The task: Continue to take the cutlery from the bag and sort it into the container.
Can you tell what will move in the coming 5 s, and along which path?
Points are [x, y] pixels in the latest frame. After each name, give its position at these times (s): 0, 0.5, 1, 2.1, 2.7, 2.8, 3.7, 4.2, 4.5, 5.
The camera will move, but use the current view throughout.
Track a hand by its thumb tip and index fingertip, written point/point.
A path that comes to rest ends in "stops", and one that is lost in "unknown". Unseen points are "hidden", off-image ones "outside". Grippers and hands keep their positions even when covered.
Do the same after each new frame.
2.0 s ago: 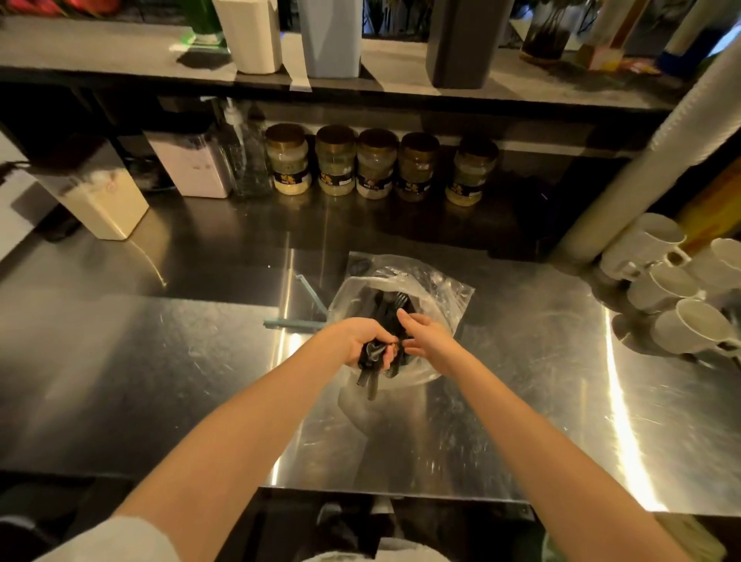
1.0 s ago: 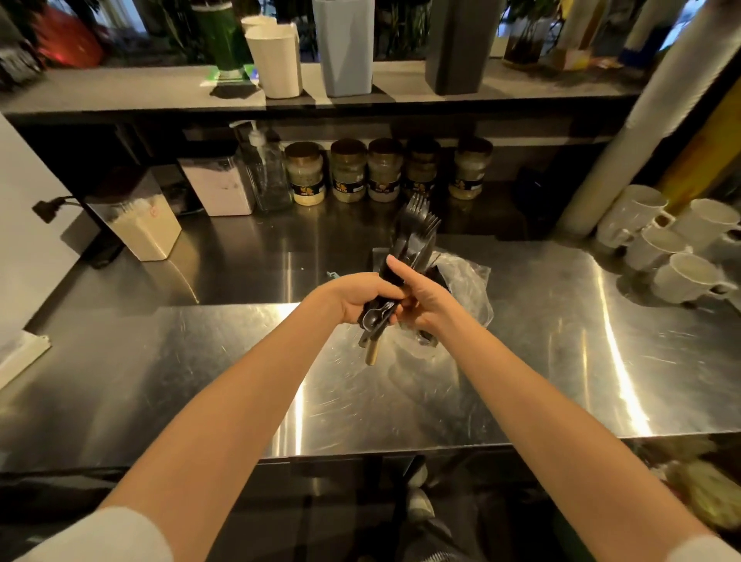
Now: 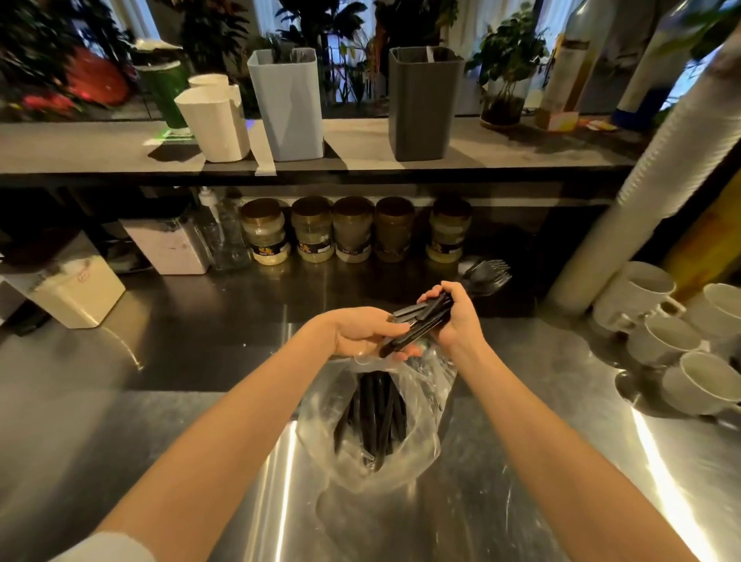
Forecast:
bunch of black plastic forks: [442, 308] [437, 302] [418, 326] [408, 338] [401, 333] [401, 333] [402, 339] [358, 309] [357, 308] [386, 321]
small clear plastic spoon: [367, 356] [373, 338] hidden hidden hidden hidden hidden hidden hidden hidden
left hand: [410, 330]/[420, 337] [405, 286]/[405, 299] [402, 304]/[402, 314] [398, 323]/[405, 320] [389, 318]/[389, 318] [384, 315]/[378, 314] [404, 315]/[401, 325] [355, 280]/[358, 289] [365, 269]/[368, 288] [402, 303]/[410, 312]
right hand: [434, 283]/[441, 292] [413, 308]/[411, 311] [403, 324]/[389, 320] [402, 345]/[390, 339] [394, 342]/[393, 335] [393, 342]/[395, 334] [412, 316]/[388, 329] [412, 348]/[395, 332] [416, 343]/[393, 323] [409, 340]/[394, 338]

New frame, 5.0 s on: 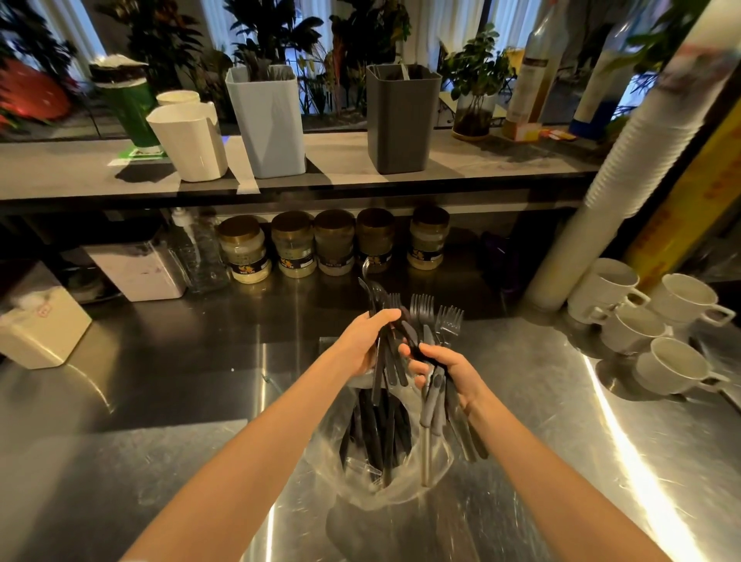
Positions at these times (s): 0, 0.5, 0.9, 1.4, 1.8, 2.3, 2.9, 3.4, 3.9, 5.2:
bunch of black plastic forks: [388, 334] [375, 326] [367, 325] [381, 315] [345, 283] [362, 286] [384, 310] [404, 317] [419, 300] [403, 304]
bunch of black plastic knives: [438, 394] [432, 388] [436, 393] [436, 397] [444, 383] [438, 375] [418, 368] [426, 371] [424, 361] [431, 364]
left hand: [400, 314]/[408, 323] [378, 300]/[381, 312] [376, 292]/[376, 308] [409, 310]/[403, 307] [361, 269]/[355, 282] [386, 280]/[380, 283] [404, 275]/[397, 294] [390, 297]/[392, 305] [370, 278]/[387, 280] [414, 281]/[409, 302]
right hand: [416, 351]/[399, 351] [415, 338]/[401, 335] [405, 346]/[397, 349] [395, 361]/[389, 360] [420, 347]/[409, 351] [422, 300]/[398, 320] [371, 325]/[373, 339] [385, 325]/[382, 328] [399, 308]/[400, 304] [394, 320]/[387, 318]

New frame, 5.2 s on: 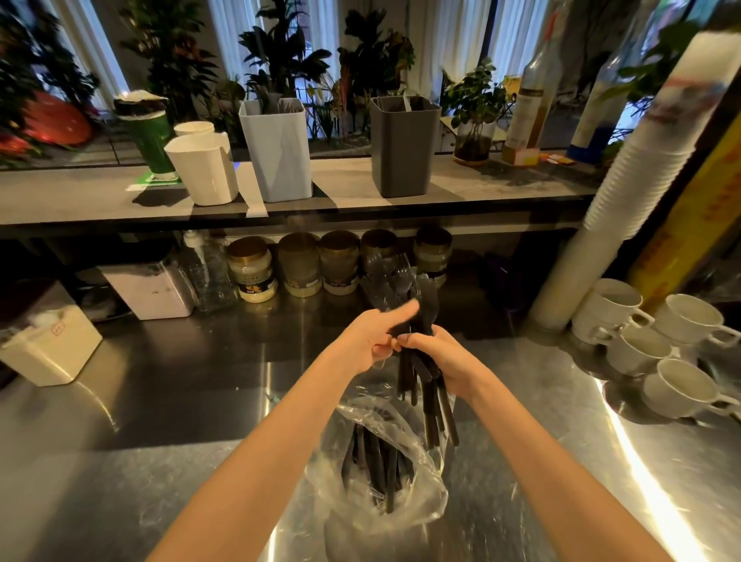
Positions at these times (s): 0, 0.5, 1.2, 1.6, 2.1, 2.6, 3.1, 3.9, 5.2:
bunch of black plastic forks: [405, 324] [393, 326] [390, 328] [388, 323] [387, 326] [388, 334] [386, 329] [371, 300] [414, 306]
bunch of black plastic knives: [433, 385] [434, 379] [433, 376] [435, 367] [434, 369] [434, 369] [435, 373] [432, 393] [417, 372]
left hand: [416, 302]/[411, 322] [391, 306]/[398, 312] [406, 319]/[403, 312] [410, 324]/[406, 322] [414, 322]/[406, 323] [415, 324]/[412, 334] [412, 325]/[399, 324] [395, 295]/[397, 302] [396, 343]/[387, 315]
right hand: [396, 340]/[389, 339] [416, 311]/[392, 323] [405, 317]/[402, 336] [438, 296]/[413, 333] [408, 320]/[400, 334] [398, 330]/[398, 329] [397, 338]/[391, 343] [415, 321]/[384, 374] [379, 313]/[385, 314]

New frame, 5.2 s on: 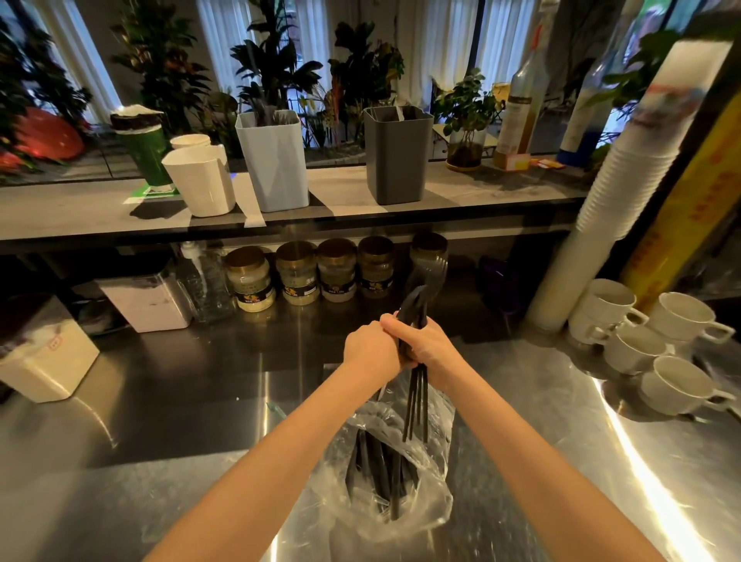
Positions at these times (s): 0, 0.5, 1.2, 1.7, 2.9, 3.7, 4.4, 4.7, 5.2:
bunch of black plastic forks: [413, 311] [430, 316] [449, 309] [443, 316] [429, 298] [383, 290] [366, 284] [353, 274] [365, 281]
bunch of black plastic knives: [418, 377] [418, 368] [427, 346] [429, 353] [423, 357] [425, 351] [428, 345] [428, 386] [387, 372]
small clear plastic spoon: hidden hidden hidden [379, 374] hidden [378, 344] [357, 334] [343, 308] [356, 322]
left hand: [397, 348]/[387, 320] [423, 351]/[411, 343] [391, 292]/[414, 292] [408, 292]/[424, 336] [414, 341]/[404, 343] [411, 289]/[392, 281] [377, 283]/[376, 281] [354, 253]/[349, 259] [374, 264]/[365, 266]
right hand: [379, 318]/[385, 319] [409, 307]/[410, 312] [441, 290]/[441, 297] [429, 299]/[434, 307] [401, 306]/[410, 312] [377, 318]/[400, 294] [374, 312]/[377, 306] [413, 318]/[398, 341] [397, 326]/[390, 335]

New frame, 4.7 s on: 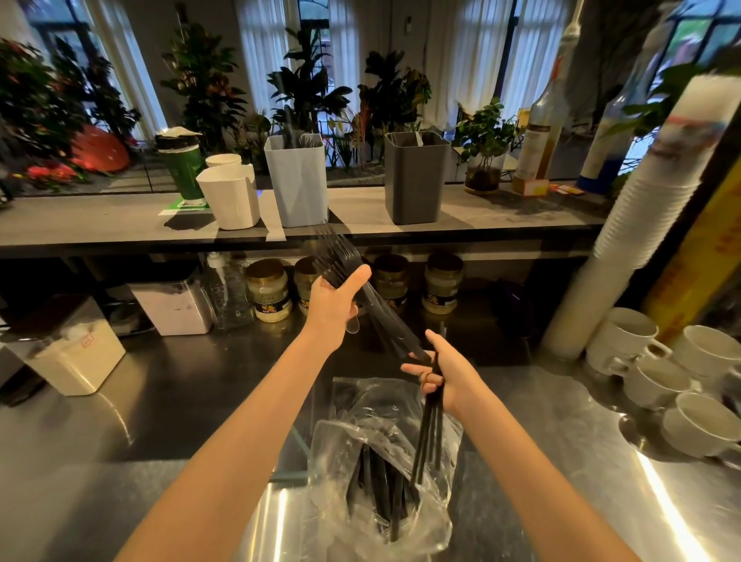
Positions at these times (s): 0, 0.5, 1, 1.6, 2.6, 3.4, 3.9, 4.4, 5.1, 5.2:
bunch of black plastic forks: [364, 290] [375, 297] [373, 280] [313, 197] [265, 88] [294, 141] stops
bunch of black plastic knives: [433, 406] [393, 389] [385, 370] [386, 264] [309, 144] [328, 143] [369, 174] [408, 252] [440, 207] [437, 200]
small clear plastic spoon: [352, 322] [364, 337] [364, 322] hidden hidden hidden [303, 219] [333, 249] [374, 291] [380, 297]
left hand: [365, 271]/[361, 275] [384, 282]/[376, 283] [382, 272]/[382, 268] [326, 183]/[320, 179] [278, 86]/[276, 77] [270, 92]/[267, 92] [361, 189]/[360, 201] [408, 259]/[403, 275] [391, 242]/[402, 251] [392, 239]/[402, 252]
right hand: [421, 336]/[406, 359] [405, 343]/[398, 352] [407, 317]/[398, 331] [340, 221]/[340, 238] [273, 123]/[278, 118] [314, 99]/[309, 101] [365, 120]/[350, 110] [395, 204]/[380, 205] [439, 179]/[427, 186] [452, 161]/[432, 184]

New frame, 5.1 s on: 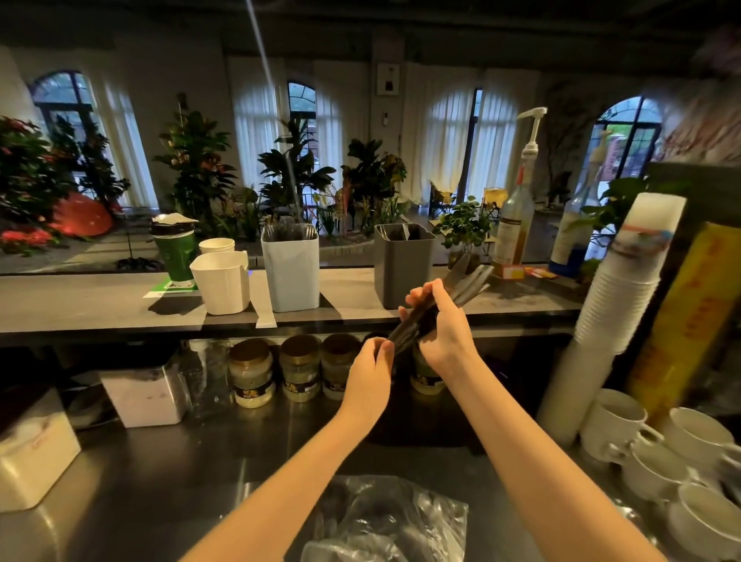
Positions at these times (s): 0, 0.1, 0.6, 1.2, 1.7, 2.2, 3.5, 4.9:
bunch of black plastic knives: [434, 307] [432, 299] [420, 253] [412, 175] [406, 235] hidden hidden hidden
clear plastic bag of cutlery: [388, 524] [388, 524] [388, 524] [388, 524] [388, 524] [388, 524] outside outside
small clear plastic spoon: [371, 390] [377, 397] hidden hidden hidden [384, 279] outside hidden
left hand: [388, 340]/[399, 348] [388, 335]/[399, 348] [399, 206]/[397, 231] [421, 129]/[414, 144] [401, 223]/[385, 224] [409, 279]/[415, 287] outside outside
right hand: [432, 280]/[422, 287] [443, 265]/[427, 286] [428, 212]/[410, 241] [410, 152]/[406, 155] [402, 225]/[407, 222] [413, 259]/[406, 259] outside [400, 545]/outside

